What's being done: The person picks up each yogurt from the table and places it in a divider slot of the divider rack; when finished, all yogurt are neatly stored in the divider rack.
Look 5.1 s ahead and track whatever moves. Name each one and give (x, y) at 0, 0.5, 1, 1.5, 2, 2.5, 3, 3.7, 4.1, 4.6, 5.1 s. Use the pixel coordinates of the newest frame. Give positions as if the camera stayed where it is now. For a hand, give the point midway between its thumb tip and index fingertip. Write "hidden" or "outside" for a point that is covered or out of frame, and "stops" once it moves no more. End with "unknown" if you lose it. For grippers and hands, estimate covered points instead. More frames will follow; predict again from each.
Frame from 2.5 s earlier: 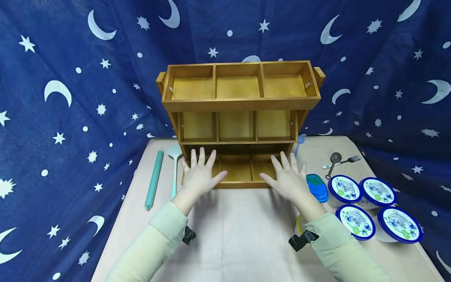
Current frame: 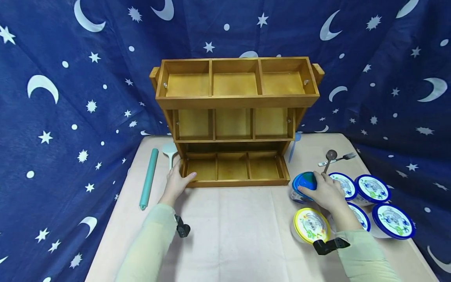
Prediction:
yogurt cup with solid blue lid: (303, 186) (303, 184) (301, 184) (300, 183) (299, 175) (288, 167) (264, 164) (231, 164) (220, 164) (208, 163) (203, 164)
left hand: (190, 166) (189, 170) (188, 172) (187, 173) stops
right hand: (313, 180) (312, 183) (311, 183) (310, 182) (311, 175) (300, 167) (270, 165) (235, 164) (222, 164) (212, 163) (208, 163)

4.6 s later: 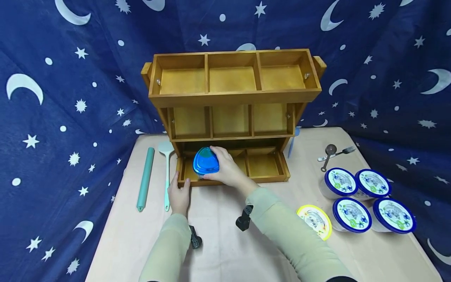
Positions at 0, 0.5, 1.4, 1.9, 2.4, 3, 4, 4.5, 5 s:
right hand: (210, 162) (205, 162) (205, 163) (216, 162) (236, 161) (262, 166) (285, 183) (295, 198) (300, 208)

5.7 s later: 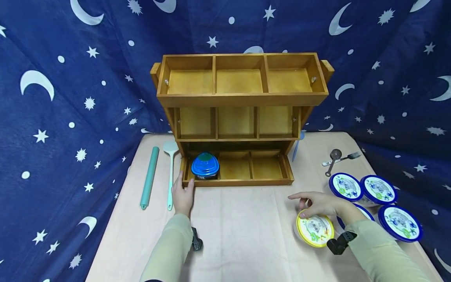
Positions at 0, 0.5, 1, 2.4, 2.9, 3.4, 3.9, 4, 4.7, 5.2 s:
yogurt cup with yellow-rimmed lid: (314, 227) (314, 218) (311, 214) (299, 207) (291, 196) (278, 182) (260, 169) (257, 167) (240, 163) (238, 165)
right hand: (299, 208) (296, 198) (299, 204) (301, 211) (292, 197) (280, 182) (264, 168) (261, 167) (241, 163) (239, 165)

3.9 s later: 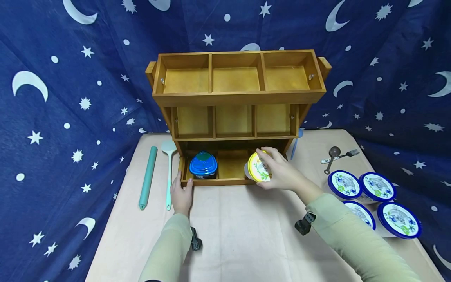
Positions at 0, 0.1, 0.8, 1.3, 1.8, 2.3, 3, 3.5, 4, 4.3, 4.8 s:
yogurt cup with yellow-rimmed lid: (257, 168) (255, 166) (238, 162) stops
right hand: (262, 167) (259, 166) (240, 162) (237, 165) (237, 165) (239, 165) (249, 167) (265, 168) (285, 166) (299, 166) (322, 168)

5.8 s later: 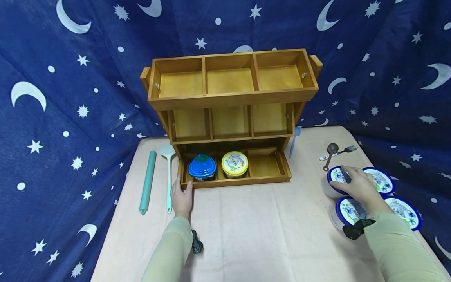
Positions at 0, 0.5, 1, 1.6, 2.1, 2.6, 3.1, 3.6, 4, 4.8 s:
yogurt cup with blue-rimmed white lid: (338, 180) (336, 180) (327, 178) (324, 175) (315, 166) (300, 163) (286, 161) (273, 159) (270, 160) (269, 163)
right hand: (344, 174) (343, 174) (334, 173) (331, 172) (323, 164) (307, 162) (292, 159) (277, 158) (273, 159) (274, 162)

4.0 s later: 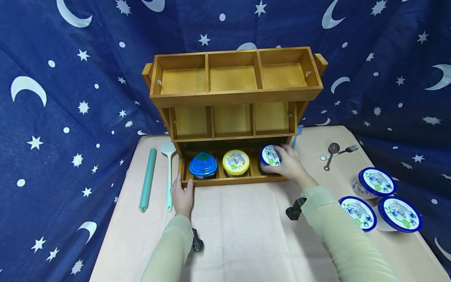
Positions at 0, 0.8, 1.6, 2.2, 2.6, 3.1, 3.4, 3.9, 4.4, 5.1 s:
right hand: (275, 158) (276, 162) (289, 164) (308, 168) (314, 173) (318, 179) (319, 182) (319, 186) (326, 189) (335, 195)

